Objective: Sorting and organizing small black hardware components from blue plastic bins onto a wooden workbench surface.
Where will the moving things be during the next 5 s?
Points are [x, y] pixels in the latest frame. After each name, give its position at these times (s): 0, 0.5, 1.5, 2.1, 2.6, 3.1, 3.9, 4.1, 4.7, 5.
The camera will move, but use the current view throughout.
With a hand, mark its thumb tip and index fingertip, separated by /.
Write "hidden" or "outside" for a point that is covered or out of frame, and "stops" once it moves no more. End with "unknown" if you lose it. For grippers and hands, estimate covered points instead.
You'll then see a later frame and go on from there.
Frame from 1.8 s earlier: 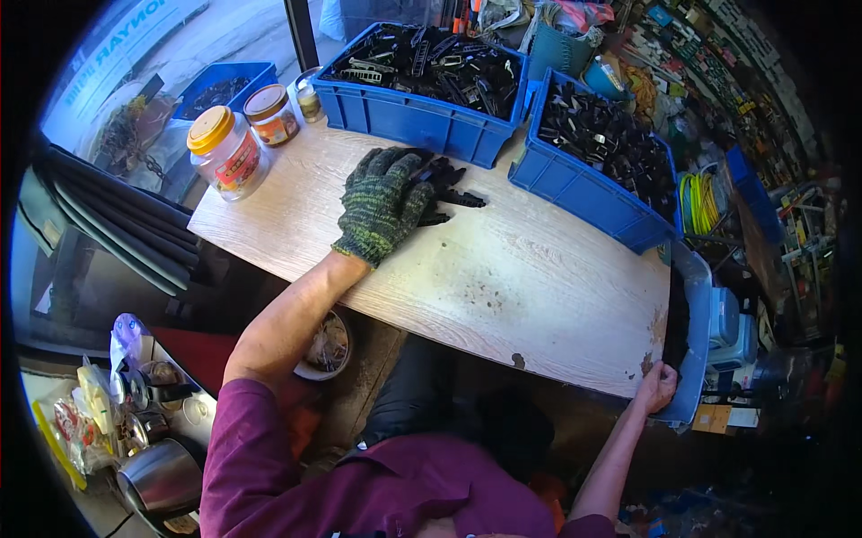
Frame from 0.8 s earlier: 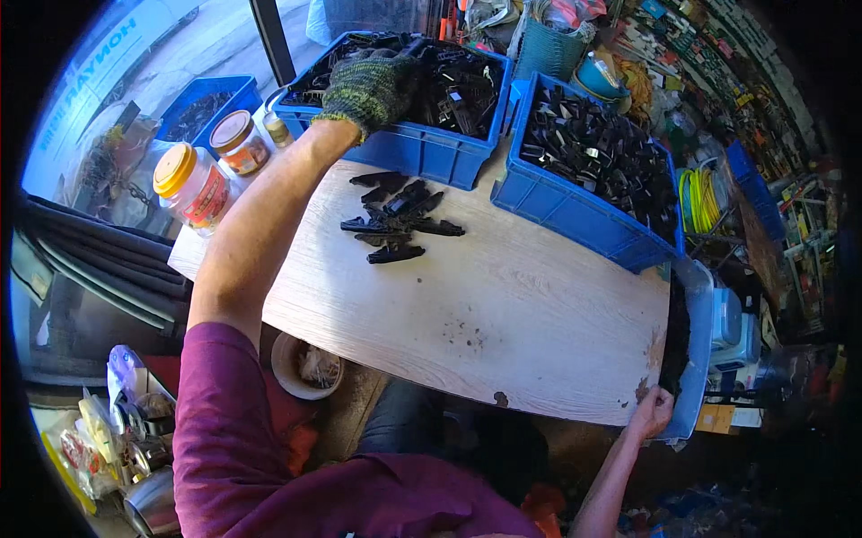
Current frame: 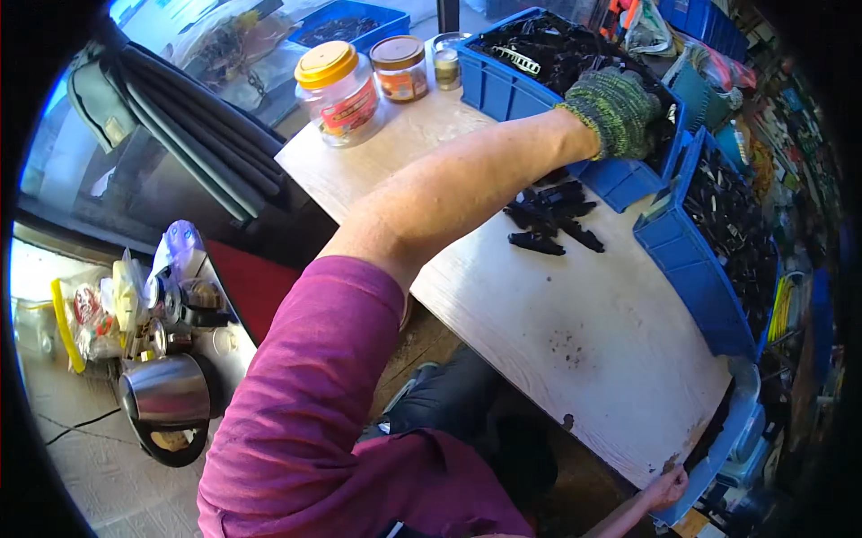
handful of long black plastic parts: [652, 124] [652, 127] [552, 189] [530, 173] [539, 174] [550, 175] stops
left hand: [651, 138]/[648, 118] [650, 131]/[647, 107] [556, 167]/[554, 150] [525, 157]/[526, 129] [642, 212]/[653, 182] [725, 232]/[733, 196] [731, 242]/[730, 224] [729, 234]/[726, 215] [728, 231]/[728, 216] [733, 233]/[733, 220]

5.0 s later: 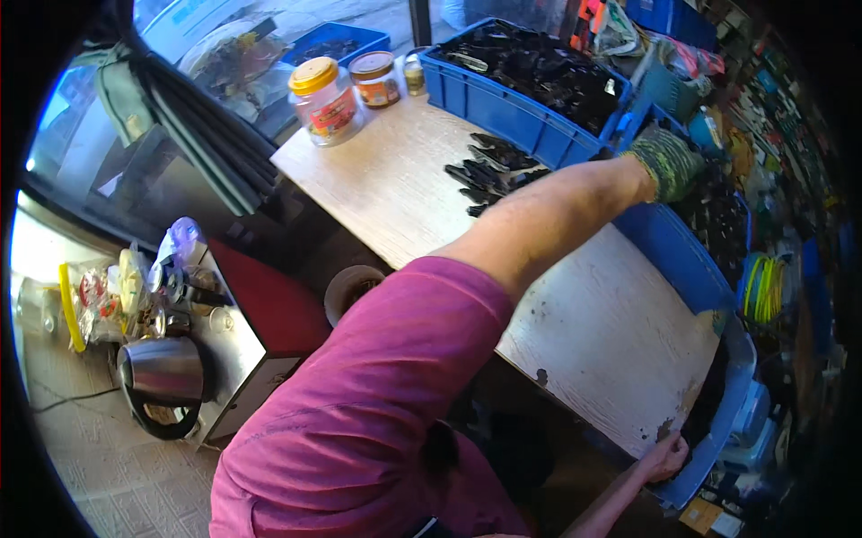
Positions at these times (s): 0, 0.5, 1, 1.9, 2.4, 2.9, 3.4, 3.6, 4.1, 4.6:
handful of small black clips: [692, 175] [678, 163] [677, 199] [609, 266] stops
small black clip: hidden hidden hidden hidden hidden [579, 254] [579, 254] [574, 260] [572, 298] [567, 340]
left hand: [684, 182]/[684, 170] [693, 159]/[690, 141] [692, 208]/[696, 177] [614, 235]/[628, 221] [563, 220]/[574, 213] [539, 185]/[552, 166] [546, 240]/[556, 230] [553, 256]/[564, 243] [563, 274]/[566, 262] [584, 307]/[585, 317]
right hand: [678, 432]/[677, 436] [673, 429]/[670, 434] [672, 424]/[670, 429] [674, 428]/[672, 432] [674, 424]/[673, 431] [675, 426]/[673, 430] [676, 426]/[674, 431] [676, 424]/[675, 429] [679, 421]/[678, 427] [643, 347]/[640, 343]

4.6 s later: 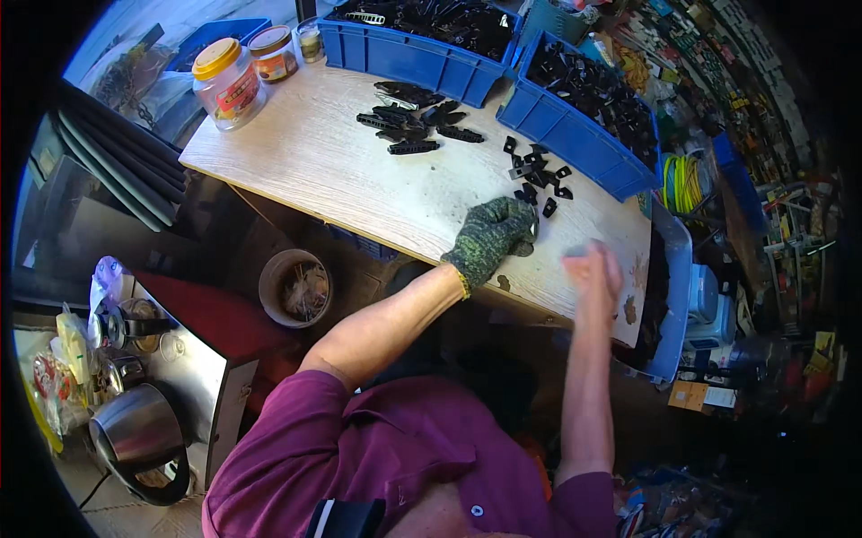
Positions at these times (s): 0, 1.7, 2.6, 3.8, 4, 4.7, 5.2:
long black plastic part: [414, 147] hidden [535, 255] [605, 262] [613, 263] stops
long black plastic part: hidden [404, 134] [404, 134] [416, 137] [432, 154] [428, 162] [428, 162]
small black clip: [533, 229] [546, 243] [548, 251] hidden hidden hidden hidden
left hand: [529, 215]/[532, 224] [437, 183]/[428, 167] [514, 253]/[522, 247] [414, 141]/[421, 131] [426, 157]/[424, 145] [507, 219]/[503, 192] [517, 231]/[510, 219]
right hand: [591, 243]/[587, 243] [564, 237]/[549, 241] [566, 247]/[543, 246] [639, 250]/[632, 253] [587, 218]/[584, 224] [533, 200]/[541, 210] [530, 204]/[523, 219]

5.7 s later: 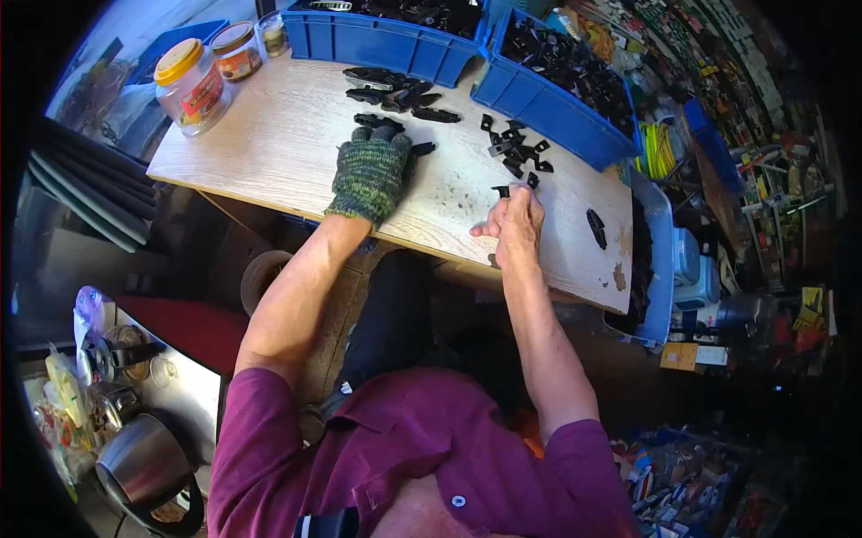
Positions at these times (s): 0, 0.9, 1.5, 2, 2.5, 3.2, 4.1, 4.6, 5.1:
long black plastic part: [419, 149] [506, 206] [626, 209] hidden hidden hidden hidden hidden hidden
long black plastic part: [379, 121] [379, 121] [379, 121] [379, 121] [403, 133] [460, 159] [433, 148] [433, 148] [446, 154]
small black clip: hidden [533, 181] [533, 181] [533, 181] [533, 181] [533, 181] [520, 188] [496, 187] [507, 197]
left hand: [412, 159]/[403, 146] [494, 200]/[496, 182] [484, 197]/[487, 176] [365, 109]/[358, 96] [390, 140]/[383, 121] [446, 174]/[459, 153] [502, 197]/[511, 175] [487, 182]/[485, 171] [444, 157]/[436, 138]
right hand: [511, 181]/[504, 200] [519, 196]/[509, 208] [646, 221]/[626, 230] [590, 220]/[597, 222] [595, 222]/[603, 225] [594, 195]/[592, 208] [523, 190]/[520, 205] [499, 190]/[493, 192] [518, 188]/[504, 201]

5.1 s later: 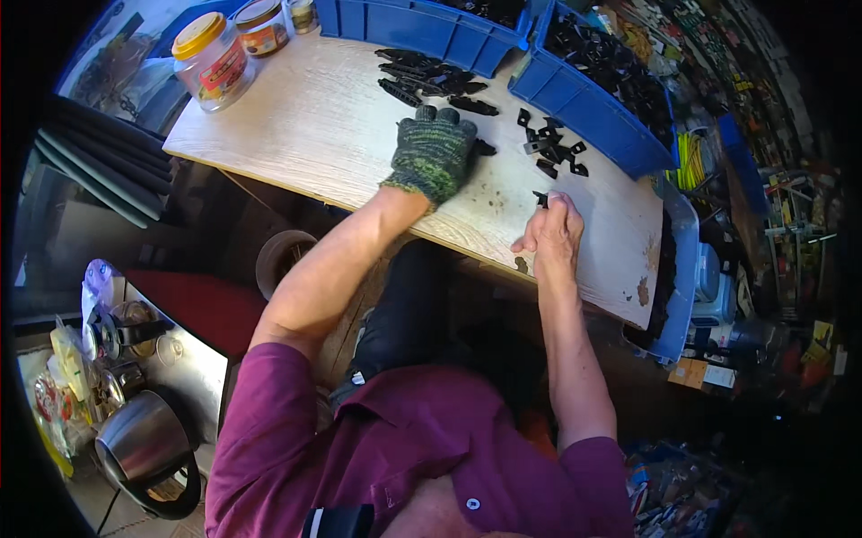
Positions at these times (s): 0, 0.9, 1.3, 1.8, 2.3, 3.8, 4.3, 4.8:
long black plastic part: [481, 148] [549, 214] [554, 216] hidden hidden hidden hidden hidden
long black plastic part: [473, 105] [473, 105] [473, 105] [497, 129] [498, 142] [493, 142] [544, 205] [542, 208]
small black clip: hidden [581, 171] [581, 171] [581, 171] [582, 170] [557, 200] stops
left hand: [479, 151]/[472, 130] [533, 217]/[540, 189] [533, 218]/[544, 195] [487, 131]/[481, 116] [492, 147]/[487, 131] [483, 147]/[474, 135] [521, 205]/[523, 194] [514, 208]/[528, 196]
right hand: [553, 191]/[537, 203] [561, 205]/[549, 220] [565, 202]/[552, 215] [663, 224]/[655, 228] [579, 175]/[587, 173] [564, 192]/[550, 208] [575, 197]/[561, 214] [564, 198]/[552, 206]

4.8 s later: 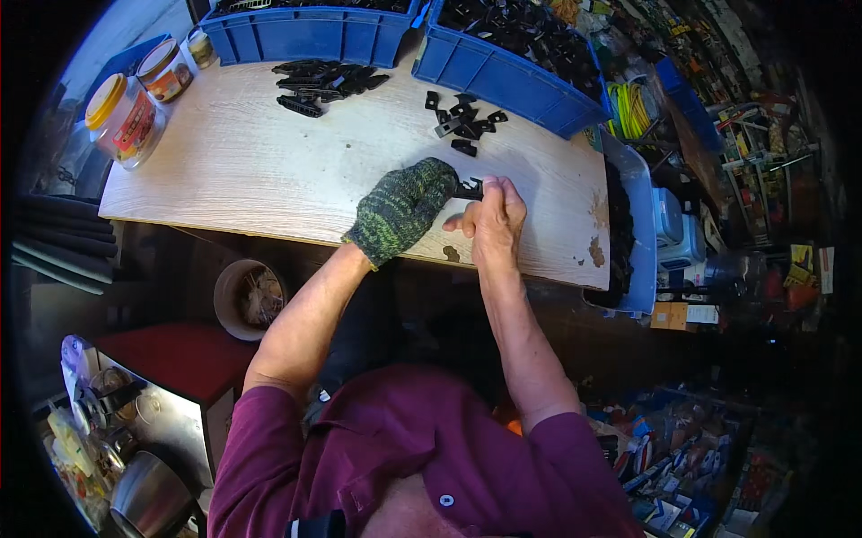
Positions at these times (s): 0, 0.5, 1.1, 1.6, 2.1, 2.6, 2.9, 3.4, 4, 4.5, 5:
long black plastic part: [465, 191] [483, 197] hidden hidden hidden hidden hidden hidden hidden hidden hidden
long black plastic part: [299, 105] [299, 105] [300, 107] [308, 104] [312, 118] [312, 118] [312, 118] [356, 128] [454, 189] [493, 176] [526, 166]
small black clip: [463, 148] [463, 148] [463, 148] [465, 143] [453, 158] [437, 176] [440, 186] [453, 183] [466, 179] hidden hidden
left hand: [435, 197]/[448, 181] [451, 186]/[453, 166] [301, 119]/[297, 102] [299, 114]/[292, 107] [395, 181]/[386, 151] [442, 196]/[431, 184] [373, 161]/[372, 124] [349, 143]/[347, 128] [428, 202]/[435, 186] [459, 202]/[461, 177] [354, 104]/[358, 76]
right hand: [486, 175]/[475, 186] [503, 183]/[492, 193] [544, 159]/[543, 161] [461, 152]/[475, 146] [458, 162]/[463, 171] [441, 169]/[443, 186] [448, 168]/[445, 190] [468, 168]/[459, 188] [482, 168]/[461, 179] [482, 185]/[471, 194] [555, 164]/[538, 185]

